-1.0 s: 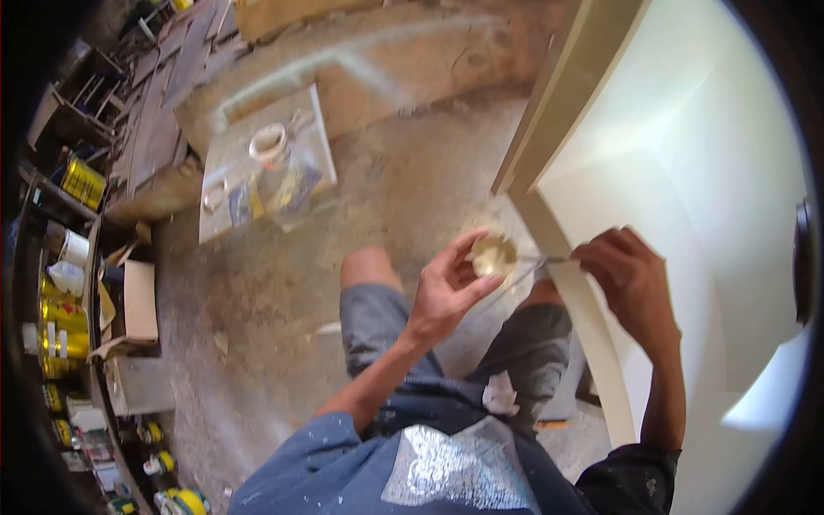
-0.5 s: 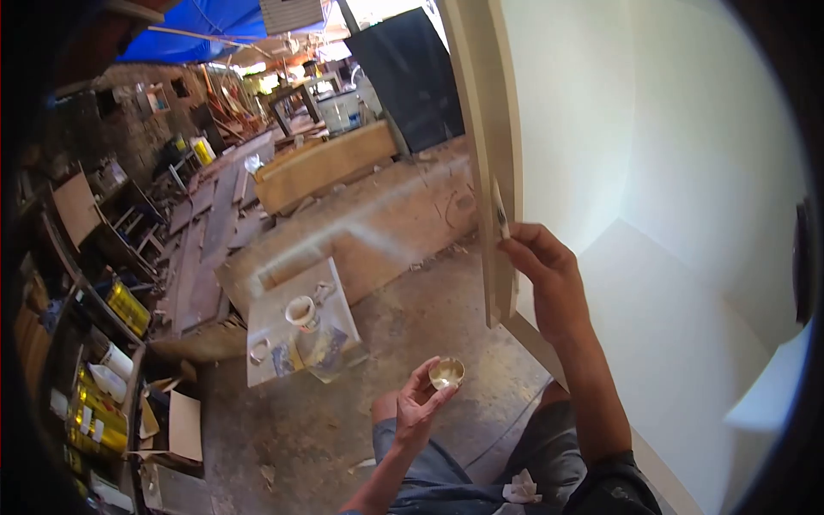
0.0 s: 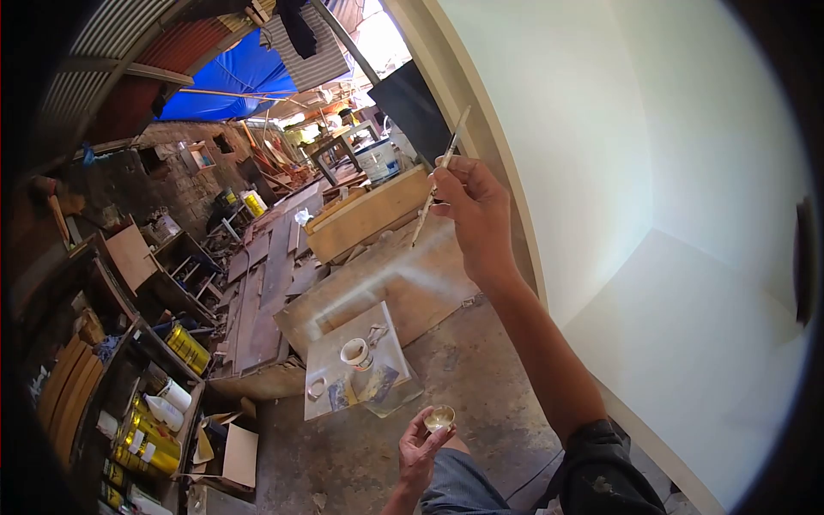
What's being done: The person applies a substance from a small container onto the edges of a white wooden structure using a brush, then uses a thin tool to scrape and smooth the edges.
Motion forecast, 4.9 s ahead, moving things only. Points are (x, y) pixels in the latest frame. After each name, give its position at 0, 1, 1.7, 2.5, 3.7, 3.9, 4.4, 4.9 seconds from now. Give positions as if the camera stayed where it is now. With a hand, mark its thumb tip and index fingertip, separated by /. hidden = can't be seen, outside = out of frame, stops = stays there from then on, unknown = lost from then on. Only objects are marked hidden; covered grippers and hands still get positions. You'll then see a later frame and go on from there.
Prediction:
small round cup of beige paint: (439, 420) (427, 430) (426, 433) stops
thin paintbrush: (439, 175) (441, 179) (442, 186) (445, 195) (445, 199) (445, 200) stops
left hand: (441, 430)/(433, 410) (429, 440)/(422, 423) stops
right hand: (440, 172)/(438, 167) (447, 167)/(444, 166) (448, 174)/(445, 173) (451, 181)/(448, 182) (453, 183)/(449, 186) unknown

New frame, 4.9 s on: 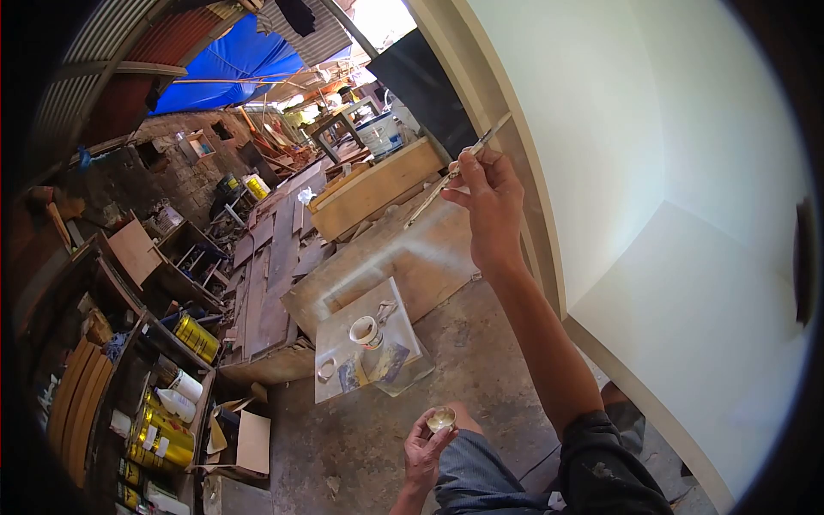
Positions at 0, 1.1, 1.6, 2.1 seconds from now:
small round cup of beige paint: (440, 420) (469, 374) (477, 382) (474, 384)
thin paintbrush: (457, 170) (496, 344) (514, 357) (517, 360)
left hand: (443, 429)/(435, 412) (476, 392)/(456, 358) (489, 402)/(467, 365) (486, 404)/(465, 368)
right hand: (466, 153)/(461, 157) (494, 350)/(490, 347) (513, 369)/(504, 360) (520, 364)/(517, 358)

